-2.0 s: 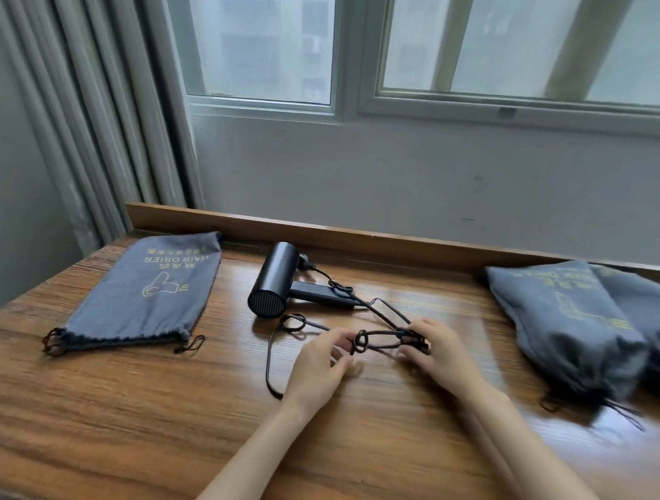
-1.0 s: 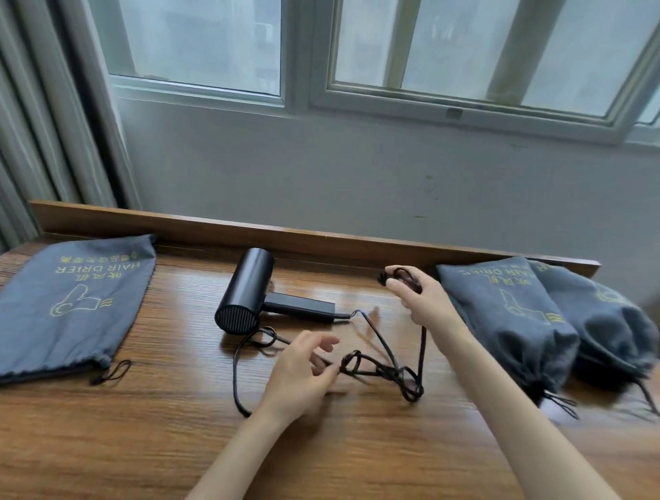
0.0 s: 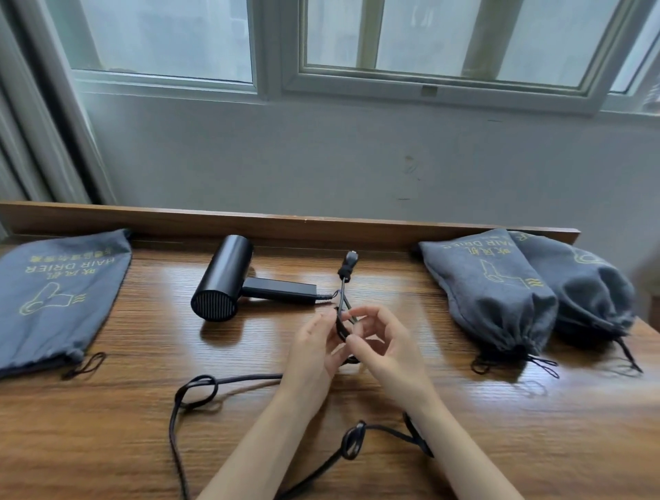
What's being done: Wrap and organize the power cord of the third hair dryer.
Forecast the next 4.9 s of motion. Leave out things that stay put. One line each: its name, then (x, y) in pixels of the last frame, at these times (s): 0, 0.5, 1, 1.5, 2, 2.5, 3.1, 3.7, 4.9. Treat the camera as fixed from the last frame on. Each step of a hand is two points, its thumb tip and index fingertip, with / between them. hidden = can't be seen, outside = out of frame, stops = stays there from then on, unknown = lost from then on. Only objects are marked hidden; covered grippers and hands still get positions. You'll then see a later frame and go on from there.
black hair dryer power cord: (345, 332) (356, 350) (341, 357) (343, 353) (346, 354) (355, 355) (348, 356) (351, 353) (346, 339)
left hand: (338, 309)/(358, 315) (360, 317)/(359, 336) (324, 307)/(319, 306) (328, 308)/(326, 303) (337, 321)/(342, 307) (341, 327)/(341, 314) (316, 304)/(299, 267) (431, 458)/(431, 390) (287, 299)/(291, 289)
right hand: (343, 337)/(342, 316) (389, 282)/(386, 268) (358, 309)/(359, 301) (340, 313)/(334, 304) (347, 335)/(337, 306) (357, 334)/(364, 327) (330, 379)/(316, 335) (448, 281)/(431, 295) (370, 312)/(369, 322)

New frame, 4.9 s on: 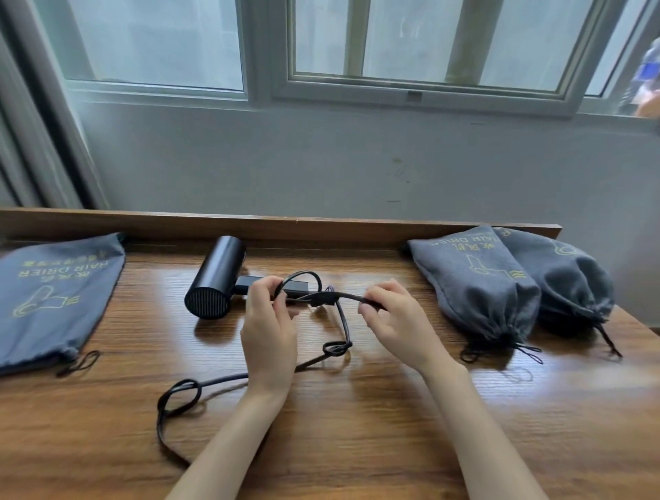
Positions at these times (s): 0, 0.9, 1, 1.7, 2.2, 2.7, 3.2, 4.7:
black hair dryer power cord: (336, 330) (345, 325) (346, 328) (332, 315) (336, 337) (354, 328) (336, 346) (345, 344)
left hand: (279, 292)/(282, 283) (337, 312)/(338, 301) (340, 316)/(346, 313) (264, 279)/(282, 279) (294, 300)/(294, 296) (367, 326)/(363, 327) (254, 276)/(270, 292) (245, 285)/(258, 298)
right hand: (359, 304)/(359, 314) (349, 297)/(347, 328) (352, 304)/(352, 330) (376, 294)/(357, 299) (366, 290)/(361, 309) (369, 284)/(362, 301) (349, 311)/(352, 274) (495, 239)/(483, 246)

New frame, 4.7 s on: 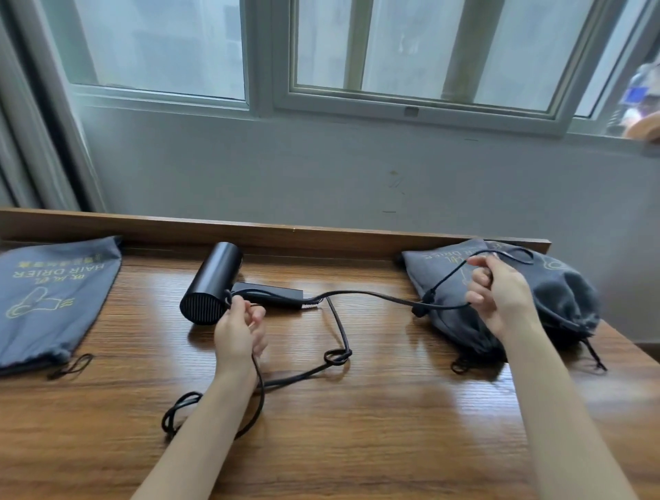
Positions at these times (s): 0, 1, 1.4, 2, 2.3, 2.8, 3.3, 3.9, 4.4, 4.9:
black hair dryer power cord: (336, 353) (338, 355) (336, 348) (339, 347) (340, 348) (345, 348) (345, 331) (355, 339) (359, 344) (367, 347)
left hand: (239, 292)/(252, 305) (321, 315)/(324, 303) (343, 341)/(333, 322) (340, 328)/(345, 325) (342, 328)/(345, 324) (344, 335)/(344, 351) (336, 310)/(346, 322) (361, 332)/(350, 350) (290, 308)/(307, 315) (359, 331)/(353, 332)
right hand: (484, 253)/(472, 259) (429, 320)/(419, 343) (362, 315)/(338, 285) (332, 316)/(327, 314) (339, 312)/(345, 333) (353, 315)/(345, 334) (361, 308)/(358, 337) (363, 319)/(359, 328) (399, 298)/(398, 309) (389, 302)/(392, 312)

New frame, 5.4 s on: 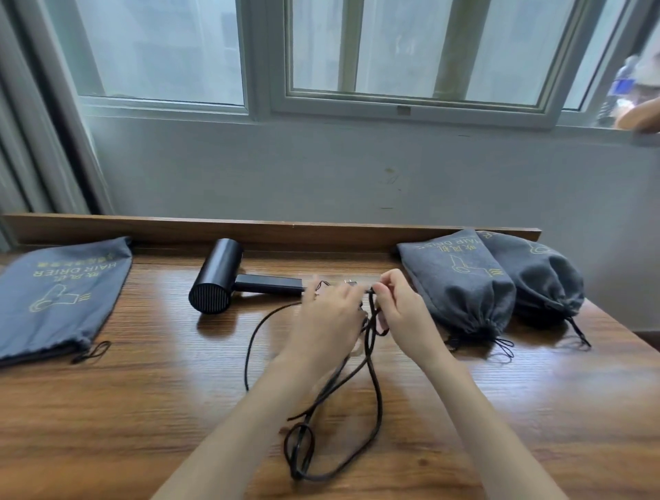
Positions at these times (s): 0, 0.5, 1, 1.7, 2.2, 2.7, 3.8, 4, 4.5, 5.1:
black hair dryer power cord: (369, 338) (366, 333) (376, 349) (361, 360) (367, 363) (328, 324) (339, 296) (338, 293) (347, 309) (351, 305)
left hand: (356, 309)/(358, 294) (275, 228)/(291, 237) (366, 316)/(361, 311) (267, 302)/(282, 284) (373, 417)/(374, 404) (299, 282)/(316, 293) (338, 286)/(331, 293) (326, 284)/(323, 295) (352, 317)/(343, 309) (324, 292)/(325, 282)
right hand: (375, 284)/(376, 295) (389, 285)/(389, 301) (371, 297)/(373, 304) (415, 296)/(402, 304) (427, 291)/(426, 294) (424, 305)/(454, 264) (358, 311)/(343, 328) (369, 304)/(366, 323) (363, 315)/(365, 303) (389, 296)/(389, 310)

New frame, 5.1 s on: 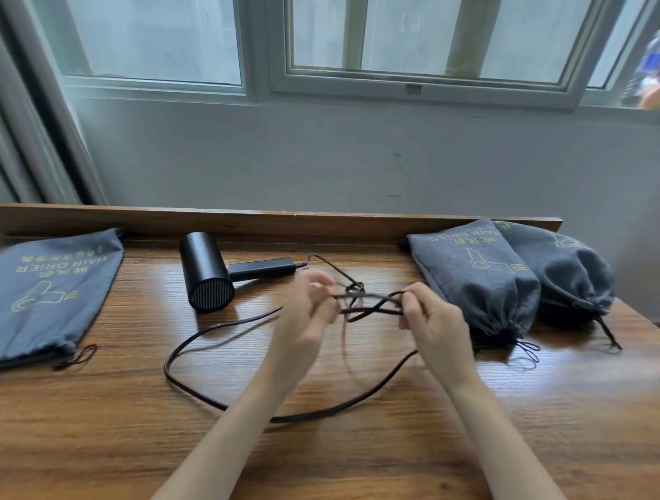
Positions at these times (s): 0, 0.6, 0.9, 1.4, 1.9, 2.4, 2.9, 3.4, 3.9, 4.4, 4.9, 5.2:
black hair dryer power cord: (361, 307) (379, 326) (359, 321) (381, 336) (353, 326) (327, 390) (364, 327) (387, 343) (371, 324) (378, 385) (372, 357) (364, 347)
left hand: (330, 293)/(332, 283) (361, 309)/(368, 308) (295, 252)/(303, 273) (357, 307)/(386, 274) (269, 216)/(283, 209) (377, 321)/(384, 305) (259, 229)/(269, 220) (390, 316)/(378, 319) (308, 220)/(324, 231) (395, 324)/(397, 301) (381, 306)/(381, 318) (369, 289)/(382, 292)
right hand: (404, 297)/(403, 312) (387, 301)/(389, 315) (422, 292)/(423, 314) (396, 297)/(399, 307) (410, 307)/(406, 314) (397, 297)/(390, 314) (424, 289)/(415, 298) (412, 290)/(404, 292) (425, 292)/(411, 297) (408, 297)/(396, 308) (414, 299)/(401, 298) (404, 295)/(384, 292)

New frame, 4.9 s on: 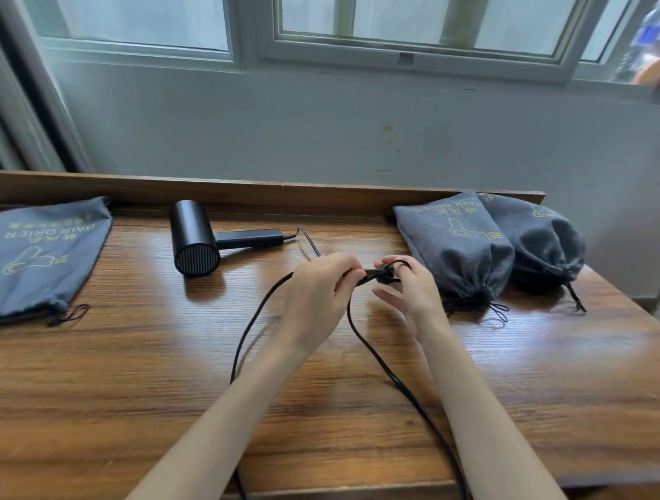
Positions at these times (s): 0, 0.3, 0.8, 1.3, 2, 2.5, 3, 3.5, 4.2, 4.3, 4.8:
black hair dryer power cord: (351, 314) (344, 305) (345, 297) (332, 299) (346, 310) (346, 291) (328, 262) (336, 306) (353, 243) (347, 245) (345, 292)
left hand: (358, 266)/(358, 277) (348, 249)/(360, 253) (342, 257)/(357, 269) (318, 252)/(339, 262) (309, 227)/(328, 233) (340, 279)/(350, 280) (332, 267)/(338, 282) (274, 247)/(294, 220) (272, 256)/(304, 258) (252, 264)/(284, 262) (320, 273)/(313, 236)
right hand: (394, 263)/(380, 261) (383, 259)/(364, 255) (383, 267)/(366, 255) (370, 264)/(360, 249) (388, 286)/(363, 237) (435, 218)/(430, 223) (504, 225)/(511, 213) (445, 249)/(444, 228) (414, 226)/(400, 241) (422, 231)/(410, 250) (332, 266)/(312, 262)

